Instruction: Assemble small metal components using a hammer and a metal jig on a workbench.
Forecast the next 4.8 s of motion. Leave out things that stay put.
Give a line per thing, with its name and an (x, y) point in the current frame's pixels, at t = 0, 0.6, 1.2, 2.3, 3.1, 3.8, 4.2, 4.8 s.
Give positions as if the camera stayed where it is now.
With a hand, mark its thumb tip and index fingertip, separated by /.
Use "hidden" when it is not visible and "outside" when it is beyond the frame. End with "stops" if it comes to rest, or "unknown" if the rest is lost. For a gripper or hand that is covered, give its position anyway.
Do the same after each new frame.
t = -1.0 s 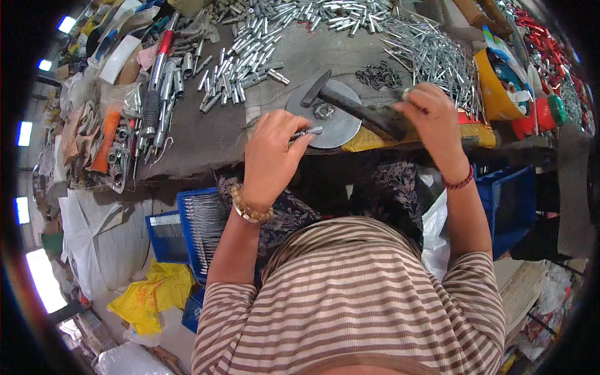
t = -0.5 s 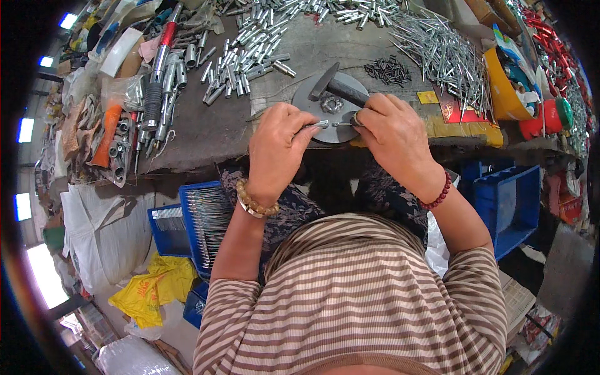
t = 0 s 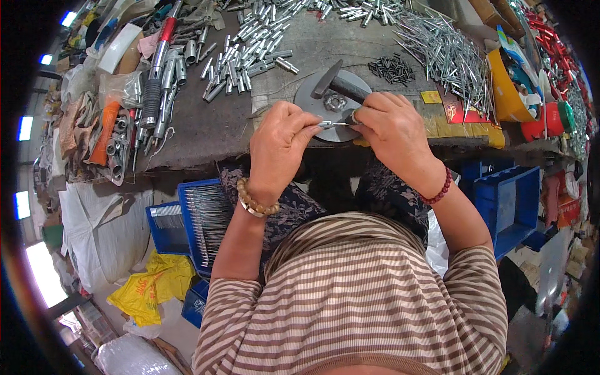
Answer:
dark-handled hammer: (349, 90) (349, 90) (349, 90) (349, 90) (360, 127) (354, 83) stops
silver cylindrical socket: (323, 124) (321, 127) (323, 127) hidden (324, 124) (320, 127) (314, 133) (206, 199)
thin metal rod: (342, 124) (352, 126) (353, 125) hidden hidden (341, 143) (328, 163) (230, 207)
left hand: (314, 130)/(315, 120) (310, 132)/(313, 123) (313, 131)/(314, 122) (305, 130)/(314, 121) (314, 128)/(315, 120) (313, 130)/(315, 110) (317, 149)/(298, 121) (211, 201)/(202, 199)
right hand: (361, 125)/(362, 121) (417, 95)/(425, 88) (389, 98)/(394, 84) (334, 127)/(322, 108) (394, 155)/(387, 145) (358, 157)/(365, 146) (336, 181)/(340, 174) (364, 131)/(360, 121)

